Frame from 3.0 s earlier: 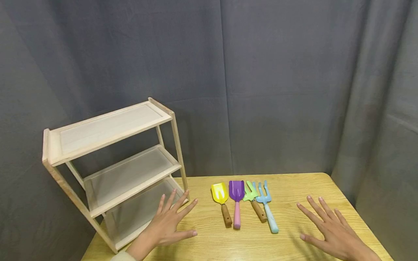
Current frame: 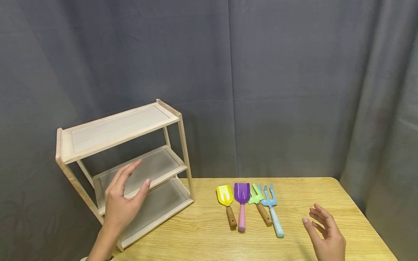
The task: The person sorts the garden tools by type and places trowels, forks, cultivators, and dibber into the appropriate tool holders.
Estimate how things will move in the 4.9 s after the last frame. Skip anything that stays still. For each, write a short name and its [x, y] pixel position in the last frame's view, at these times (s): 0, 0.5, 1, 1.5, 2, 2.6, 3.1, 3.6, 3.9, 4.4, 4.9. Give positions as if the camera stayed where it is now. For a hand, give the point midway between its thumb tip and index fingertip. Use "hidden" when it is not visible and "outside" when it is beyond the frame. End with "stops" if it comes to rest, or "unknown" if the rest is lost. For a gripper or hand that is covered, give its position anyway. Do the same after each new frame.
left hand: [150, 169] [131, 161] [109, 153] [88, 143] [80, 137] [71, 136] [72, 137] [72, 138] [73, 139] [77, 140] [79, 141]
right hand: [304, 206] [301, 207] [299, 208] [296, 211] [293, 212] [290, 215] [289, 218] [283, 220] [280, 220] [279, 223] [278, 224]

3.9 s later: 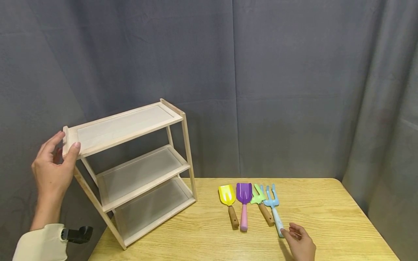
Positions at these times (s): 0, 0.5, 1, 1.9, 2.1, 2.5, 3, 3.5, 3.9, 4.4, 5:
light blue garden hand rake: [274, 210] [274, 210] [274, 210] [275, 210] [275, 210] [276, 209] [277, 207] [281, 207] [282, 205] [277, 200] [273, 196]
right hand: [282, 221] [281, 223] [280, 224] [279, 225] [279, 225] [282, 222] [282, 220] [285, 219] [286, 217] [281, 213] [280, 212]

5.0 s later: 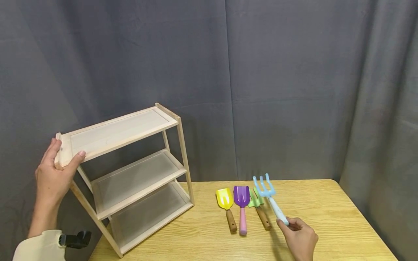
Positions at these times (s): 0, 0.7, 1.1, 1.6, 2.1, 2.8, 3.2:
light blue garden hand rake: [271, 199] [266, 194] [261, 190] [256, 189] [251, 191] [245, 190] [241, 187]
right hand: [278, 215] [274, 210] [272, 209] [270, 209] [268, 210] [265, 210] [262, 209]

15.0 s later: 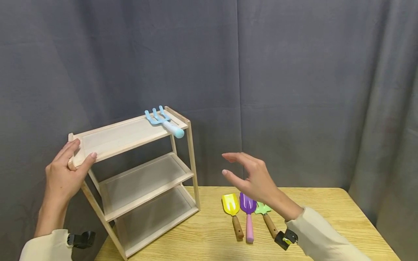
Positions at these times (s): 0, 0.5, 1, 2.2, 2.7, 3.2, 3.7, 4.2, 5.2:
right hand: [224, 163] [233, 171] [242, 176] [268, 185] [276, 189] [280, 191] [284, 195] [283, 198] [281, 209]

